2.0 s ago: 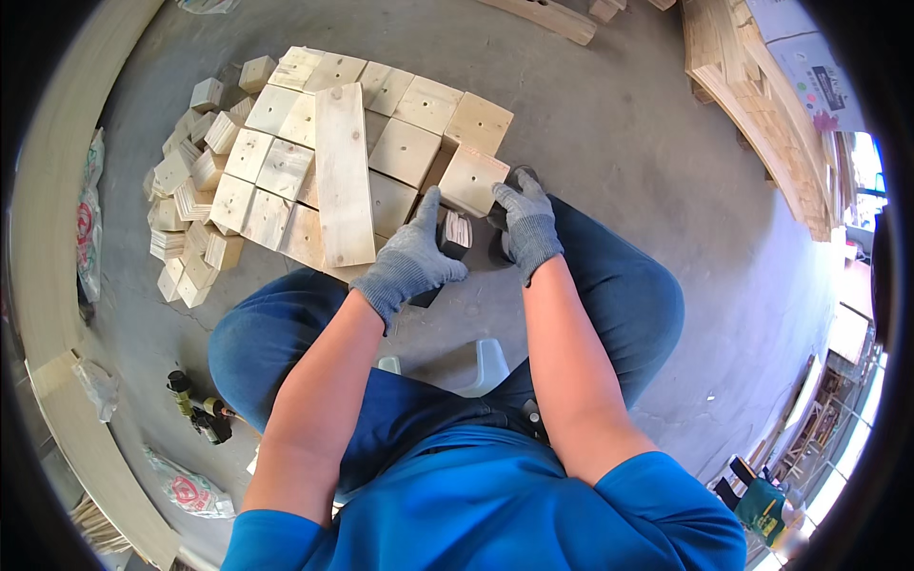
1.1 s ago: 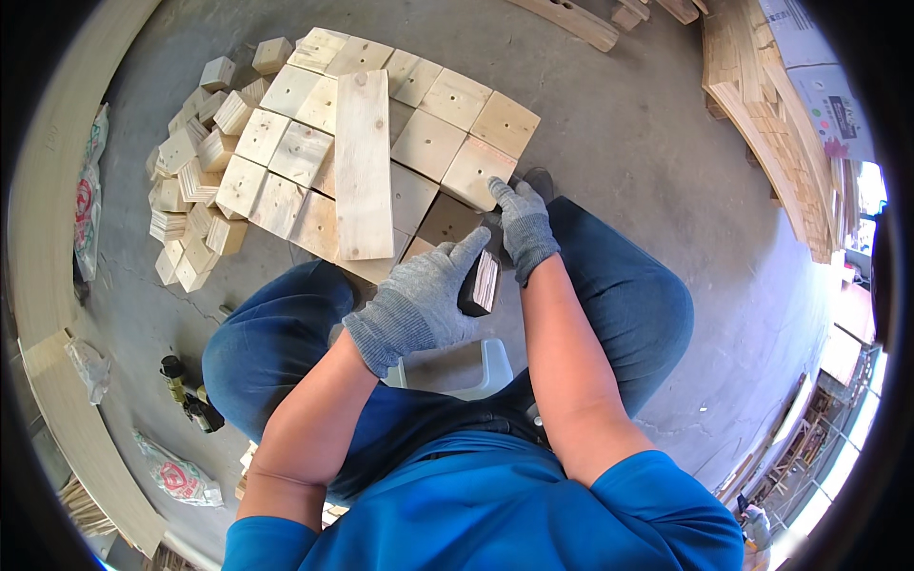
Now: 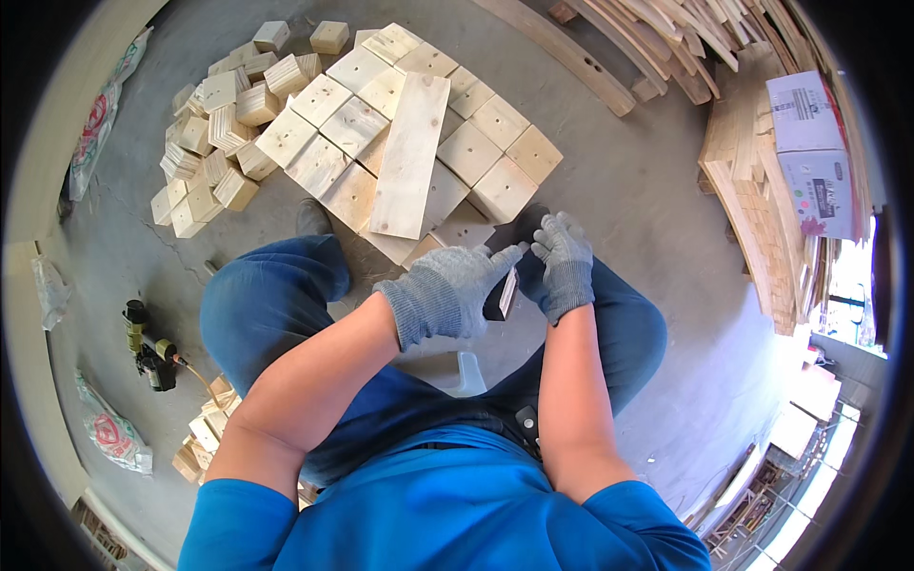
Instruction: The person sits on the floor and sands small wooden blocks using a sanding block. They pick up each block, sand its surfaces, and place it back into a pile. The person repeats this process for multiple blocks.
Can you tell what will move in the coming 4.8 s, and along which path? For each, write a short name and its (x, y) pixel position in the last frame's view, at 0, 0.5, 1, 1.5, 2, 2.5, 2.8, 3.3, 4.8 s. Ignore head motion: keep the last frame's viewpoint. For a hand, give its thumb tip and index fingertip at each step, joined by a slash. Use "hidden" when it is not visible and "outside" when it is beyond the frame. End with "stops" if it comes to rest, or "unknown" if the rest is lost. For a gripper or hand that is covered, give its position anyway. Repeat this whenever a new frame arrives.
dark sanding block: (500, 294) (462, 284) (444, 283) (423, 257) (372, 203) (391, 207) (423, 236) (468, 231) (632, 138)
left hand: (486, 325)/(507, 249) (465, 320)/(469, 233) (455, 272)/(453, 229) (427, 236)/(419, 202) (348, 179)/(349, 162) (384, 182)/(379, 162) (442, 219)/(429, 176) (493, 253)/(473, 197) (236, 209)/(205, 184)
right hand: (546, 219)/(555, 216) (494, 312)/(507, 279) (436, 327)/(472, 259) (479, 268)/(495, 252) (462, 243)/(467, 237) (468, 254)/(473, 249) (503, 249)/(496, 247) (444, 287)/(489, 209) (622, 165)/(651, 128)

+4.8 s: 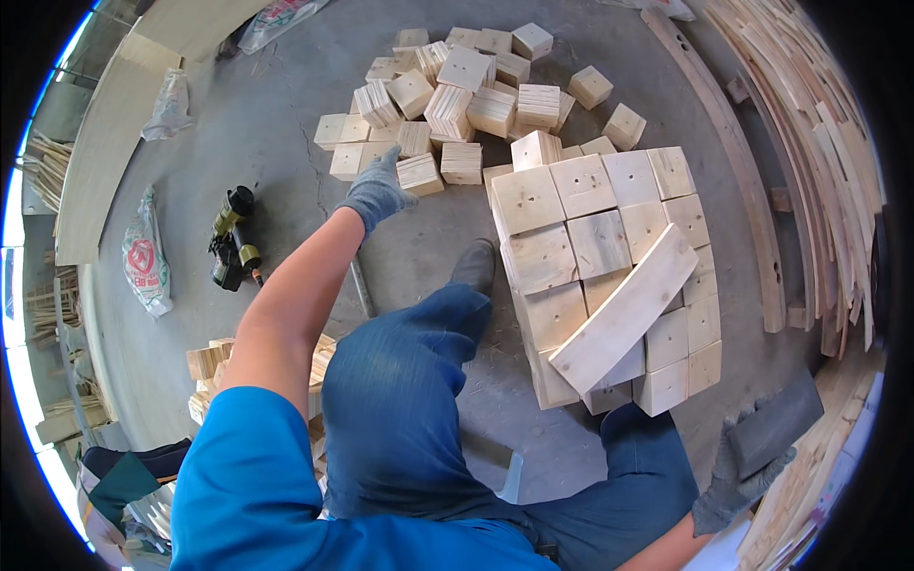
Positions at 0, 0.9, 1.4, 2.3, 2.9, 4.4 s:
dark sanding block: (774, 424) (760, 415) (751, 429) (743, 448) (744, 430) (711, 411)
layered plywood block: (418, 176) (419, 184) (412, 224) (524, 211) (599, 311) (602, 317)
left hand: (411, 201)/(393, 149) (408, 198)/(403, 167) (413, 235)/(400, 209) (527, 232)/(492, 196) (612, 351)/(586, 282) (569, 359)/(590, 266)
right hand: (753, 446)/(789, 419) (774, 437)/(763, 397) (765, 457)/(754, 415) (753, 457)/(746, 422) (751, 439)/(744, 408) (709, 414)/(723, 385)

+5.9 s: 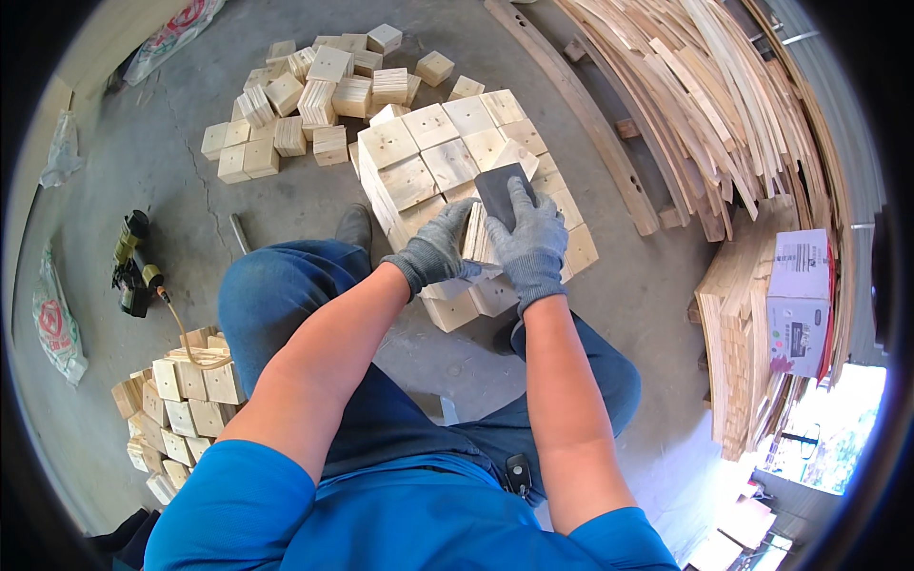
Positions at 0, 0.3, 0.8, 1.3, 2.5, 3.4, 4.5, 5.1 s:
dark sanding block: (504, 197) (489, 267) (494, 193) (487, 237) (497, 212) (494, 235) (582, 240) (550, 240)
layered plywood block: (481, 237) (492, 225) (475, 236) (468, 233) (467, 238) (463, 238) (481, 224) (494, 264)
left hand: (481, 270)/(470, 202) (486, 269)/(478, 204) (480, 270)/(469, 203) (482, 270)/(476, 206) (474, 271)/(467, 204) (474, 272)/(469, 207) (483, 262)/(478, 203) (480, 298)/(493, 234)
right hand: (491, 227)/(516, 185) (477, 295)/(499, 248) (485, 222)/(507, 182) (476, 266)/(497, 220) (484, 240)/(506, 199) (481, 265)/(503, 222) (573, 251)/(598, 227) (539, 251)/(567, 226)

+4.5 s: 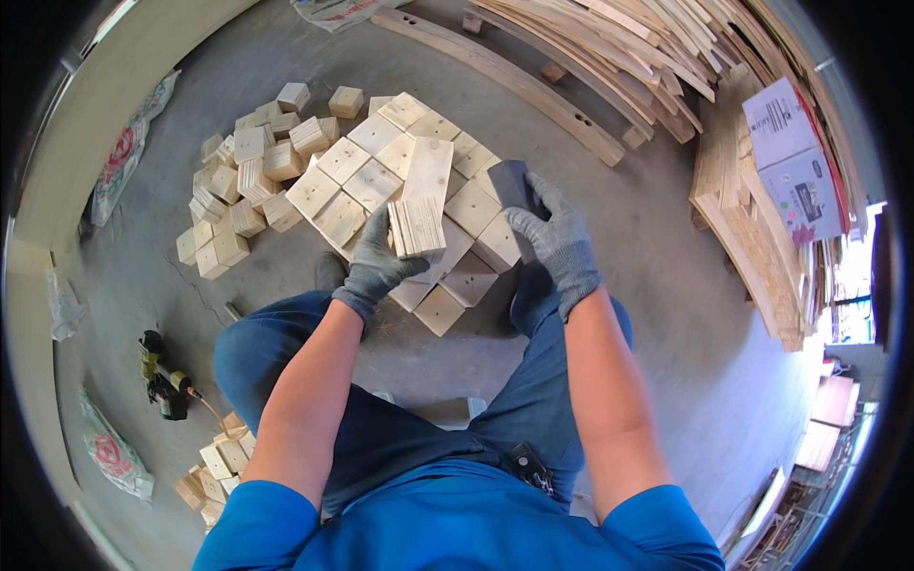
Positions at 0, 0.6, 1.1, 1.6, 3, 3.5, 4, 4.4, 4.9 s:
dark sanding block: (514, 200) (478, 214) (487, 225) (468, 228) (478, 261) (476, 258) (462, 241) (417, 251) (421, 233)
layered plywood block: (416, 227) (428, 260) (409, 230) (428, 230) (419, 231) (414, 231) (410, 233) (409, 222) (409, 238)
left hand: (431, 261)/(406, 209) (420, 298)/(421, 233) (424, 263)/(404, 212) (427, 273)/(399, 199) (425, 271)/(388, 210) (426, 270)/(382, 213) (426, 269)/(391, 218) (432, 267)/(394, 218) (434, 264)/(396, 214)
right hand: (506, 214)/(528, 180) (468, 229)/(493, 193) (482, 226)/(491, 207) (465, 223)/(467, 210) (474, 260)/(480, 242) (471, 259)/(479, 236) (457, 271)/(476, 221) (423, 282)/(419, 233) (421, 263)/(425, 213)

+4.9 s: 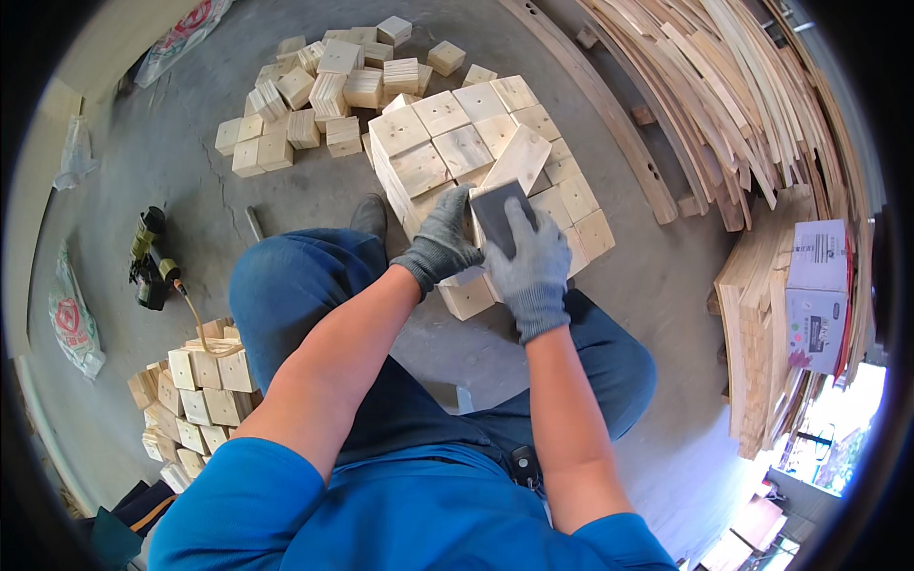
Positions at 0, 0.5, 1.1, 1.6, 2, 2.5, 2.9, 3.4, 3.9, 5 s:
dark sanding block: (503, 218) (509, 191) (521, 257) (520, 178) (521, 252) (519, 186) (528, 243) (533, 210) (536, 221) (519, 166)
layered plywood block: (480, 217) (482, 217) (498, 211) (492, 217) (501, 209) (490, 217) stops
right hand: (490, 247)/(515, 202) (498, 219)/(522, 179) (503, 281)/(532, 240) (507, 204)/(536, 169) (500, 275)/(531, 235) (505, 210)/(534, 175) (509, 266)/(542, 227) (525, 210)/(540, 190) (532, 217)/(542, 198) (509, 197)/(534, 158)

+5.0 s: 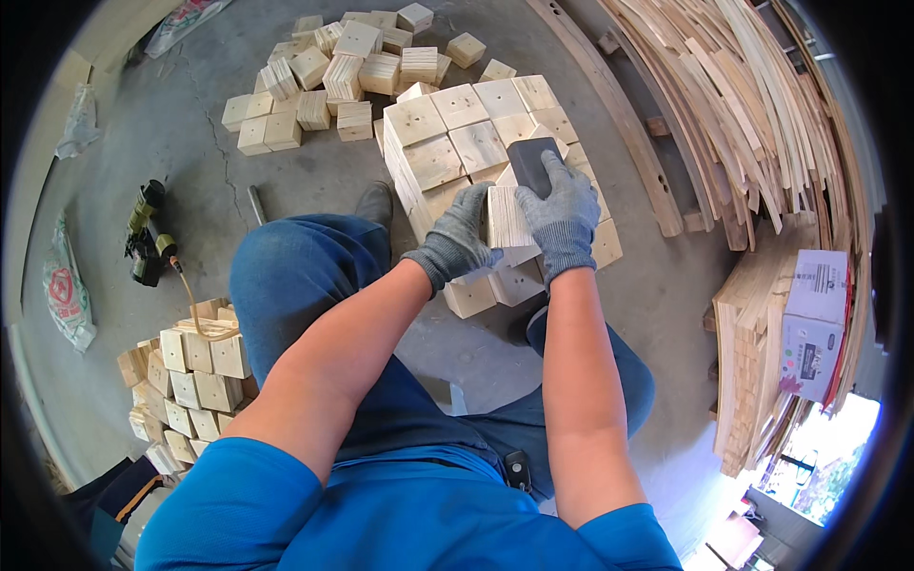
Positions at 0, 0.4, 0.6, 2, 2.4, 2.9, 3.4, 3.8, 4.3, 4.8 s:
dark sanding block: (536, 167) (513, 247) (513, 239) (639, 260) (639, 262) (635, 263) (544, 263) (525, 204) (517, 260) (527, 170)
layered plywood block: (507, 217) (512, 205) (510, 201) (507, 187) (509, 208) (511, 220) (503, 216) (499, 228) (515, 213) (506, 223)
left hand: (503, 248)/(492, 189) (509, 248)/(494, 189) (507, 246)/(492, 189) (490, 220)/(511, 149) (485, 237)/(516, 191) (480, 267)/(508, 216) (493, 261)/(480, 177) (502, 258)/(491, 187) (509, 256)/(502, 193) (509, 261)/(499, 188)
right hand: (522, 197)/(551, 160) (499, 277)/(527, 232) (499, 270)/(525, 224) (623, 280)/(650, 258) (624, 283)/(652, 260) (620, 282)/(648, 260) (526, 293)/(561, 252) (511, 234)/(538, 192) (500, 288)/(533, 245) (513, 199)/(540, 163)

